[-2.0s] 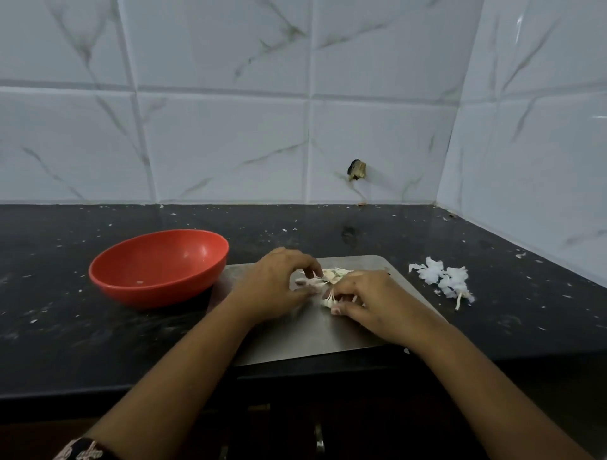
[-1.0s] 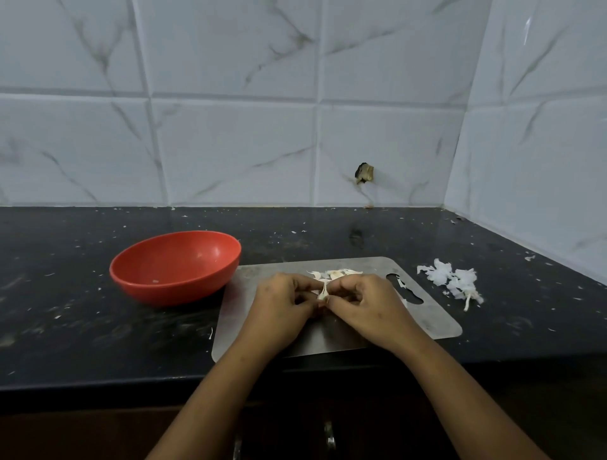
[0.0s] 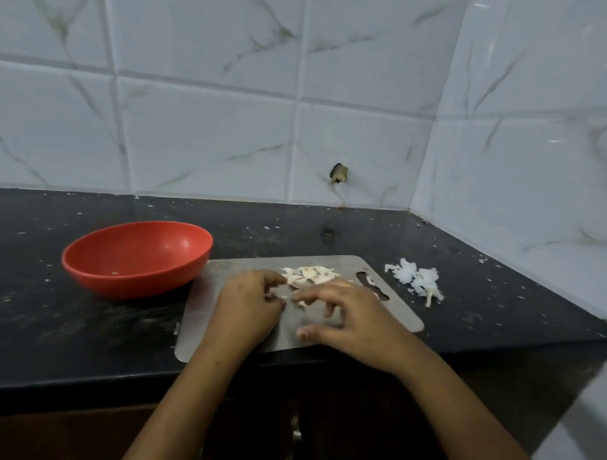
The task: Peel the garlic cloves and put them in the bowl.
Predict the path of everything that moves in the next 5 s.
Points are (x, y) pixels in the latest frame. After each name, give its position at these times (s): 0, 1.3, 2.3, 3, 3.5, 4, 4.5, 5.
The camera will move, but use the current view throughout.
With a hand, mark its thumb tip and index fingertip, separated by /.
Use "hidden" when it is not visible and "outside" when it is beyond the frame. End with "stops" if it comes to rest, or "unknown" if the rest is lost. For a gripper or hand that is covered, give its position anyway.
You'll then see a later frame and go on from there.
small garlic clove cluster: hidden hidden (310, 272) (301, 260) (304, 258) (304, 261) (304, 263) hidden
pile of garlic cloves: (309, 276) (314, 289) stops
left hand: (278, 296)/(285, 275) (309, 293)/(316, 269) (287, 286)/(296, 269) (308, 263)/(299, 253) (305, 264)/(306, 252) (306, 266)/(306, 250) (303, 267)/(304, 254) (292, 284)/(312, 280)
right hand: (293, 332)/(286, 303) (329, 277)/(314, 277) (331, 273)/(315, 281) (308, 255)/(298, 258) (311, 258)/(300, 263) (304, 260)/(299, 264) (309, 259)/(300, 266) (326, 270)/(311, 267)

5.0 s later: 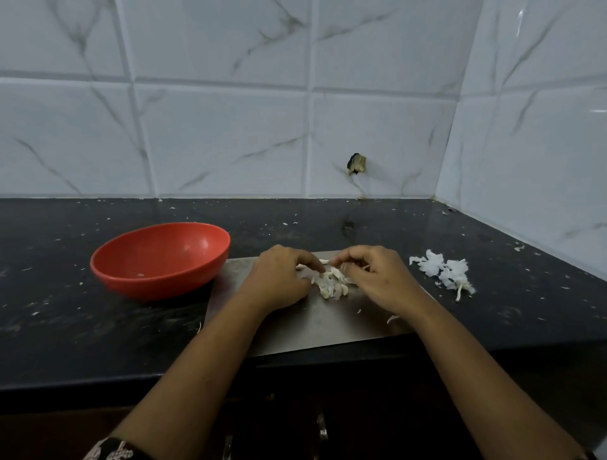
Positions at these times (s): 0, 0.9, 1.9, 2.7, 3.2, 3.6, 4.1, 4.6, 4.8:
pile of garlic cloves: (328, 283) (336, 280) (336, 280) (336, 280) (329, 278) (344, 278) stops
left hand: (309, 280)/(330, 276) (329, 277)/(328, 267) (329, 275)/(333, 262) (315, 261)/(319, 245) (295, 269)/(315, 265) (304, 257)/(317, 255) (302, 259)/(313, 251) (324, 273)/(316, 253) (327, 273)/(326, 248)
right hand: (344, 264)/(328, 262) (333, 274)/(327, 276) (352, 257)/(348, 261) (357, 253)/(341, 247) (343, 271)/(331, 266) (361, 253)/(347, 248) (359, 261)/(340, 253) (366, 263)/(355, 263) (368, 261)/(353, 262)

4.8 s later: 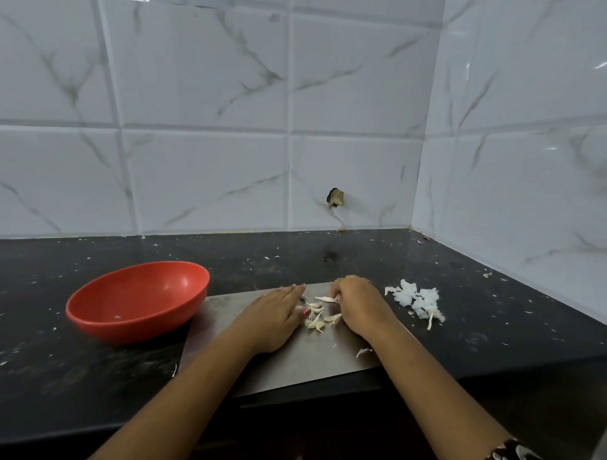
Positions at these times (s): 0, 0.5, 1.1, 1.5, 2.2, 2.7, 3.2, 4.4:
slender garlic clove: (327, 299) (318, 288) (311, 285) (319, 284) (282, 274) (283, 270) (366, 274) (343, 257)
pile of garlic cloves: (318, 317) (318, 317) (318, 317) (318, 317) (280, 311) (285, 304) (305, 305) (305, 305)
left hand: (305, 307)/(304, 282) (305, 287)/(310, 283) (309, 282)/(310, 288) (272, 280)/(284, 283) (274, 318)/(266, 297) (275, 306)/(268, 284) (316, 317)/(313, 284) (287, 283)/(286, 261)
right hand: (345, 293)/(331, 295) (330, 290)/(321, 288) (316, 278)/(317, 297) (329, 281)/(324, 300) (290, 274)/(283, 290) (290, 271)/(281, 284) (376, 276)/(369, 290) (350, 259)/(341, 274)

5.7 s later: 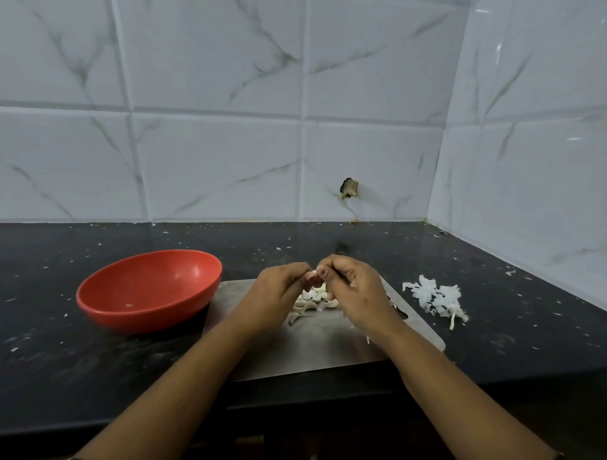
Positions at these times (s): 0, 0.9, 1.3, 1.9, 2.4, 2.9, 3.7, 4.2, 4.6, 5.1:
left hand: (317, 273)/(313, 291) (309, 282)/(294, 300) (298, 278)/(309, 284) (299, 285)/(303, 295) (301, 285)/(303, 297) (302, 276)/(302, 295) (299, 275)/(304, 291) (305, 278)/(308, 287) (305, 273)/(301, 283) (300, 274)/(290, 294)
right hand: (318, 266)/(314, 279) (317, 272)/(316, 287) (324, 273)/(331, 292) (317, 276)/(323, 278) (317, 276)/(323, 281) (314, 279)/(318, 285) (319, 270)/(322, 272) (326, 267)/(317, 279) (318, 274)/(311, 275) (317, 274)/(319, 285)

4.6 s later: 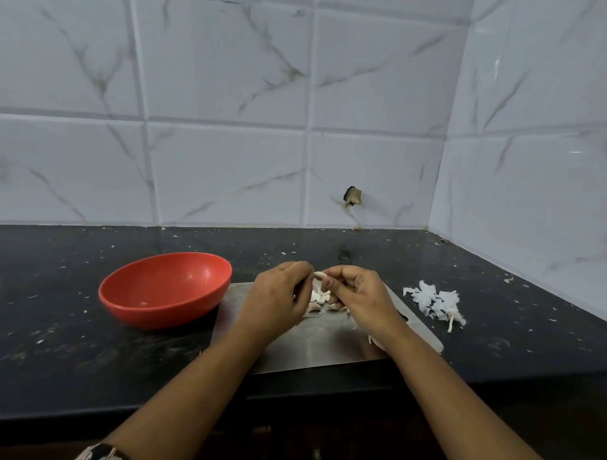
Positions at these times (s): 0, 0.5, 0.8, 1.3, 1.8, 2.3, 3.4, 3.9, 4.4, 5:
slender garlic clove: (320, 275) (313, 277) (318, 275) (329, 269) (379, 242) (408, 262) (309, 278) stops
left hand: (311, 275)/(307, 285) (306, 276)/(296, 295) (311, 277)/(312, 292) (325, 292)/(319, 297) (349, 258)/(348, 265) (397, 274)/(385, 273) (300, 270)/(301, 278) (302, 275)/(297, 284) (297, 278)/(303, 283) (305, 299)/(303, 298)
right hand: (322, 277)/(316, 278) (322, 277)/(323, 287) (319, 277)/(313, 281) (328, 270)/(326, 277) (379, 247)/(375, 248) (410, 265)/(403, 271) (313, 278)/(309, 285) (303, 284)/(298, 287) (309, 282)/(299, 284) (309, 282)/(303, 271)

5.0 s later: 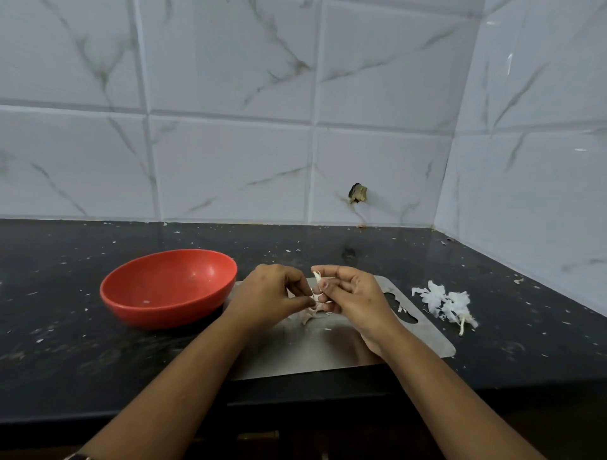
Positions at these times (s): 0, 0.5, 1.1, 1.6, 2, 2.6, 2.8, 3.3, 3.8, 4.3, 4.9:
left hand: (312, 298)/(310, 297) (313, 278)/(320, 266) (307, 278)/(308, 278) (307, 281)/(311, 277) (305, 283)/(307, 281) (308, 280)/(309, 279) (308, 282)/(311, 282) (310, 284)/(312, 284) (309, 285)/(311, 284) (317, 285)/(316, 280) (308, 284)/(311, 288)
right hand: (317, 282)/(311, 270) (311, 288)/(313, 276) (320, 287)/(337, 273) (322, 283)/(338, 268) (321, 287)/(340, 271) (319, 281)/(341, 267) (320, 282)/(342, 269) (313, 291)/(331, 279) (317, 289)/(316, 283) (322, 279)/(321, 275) (321, 284)/(316, 280)

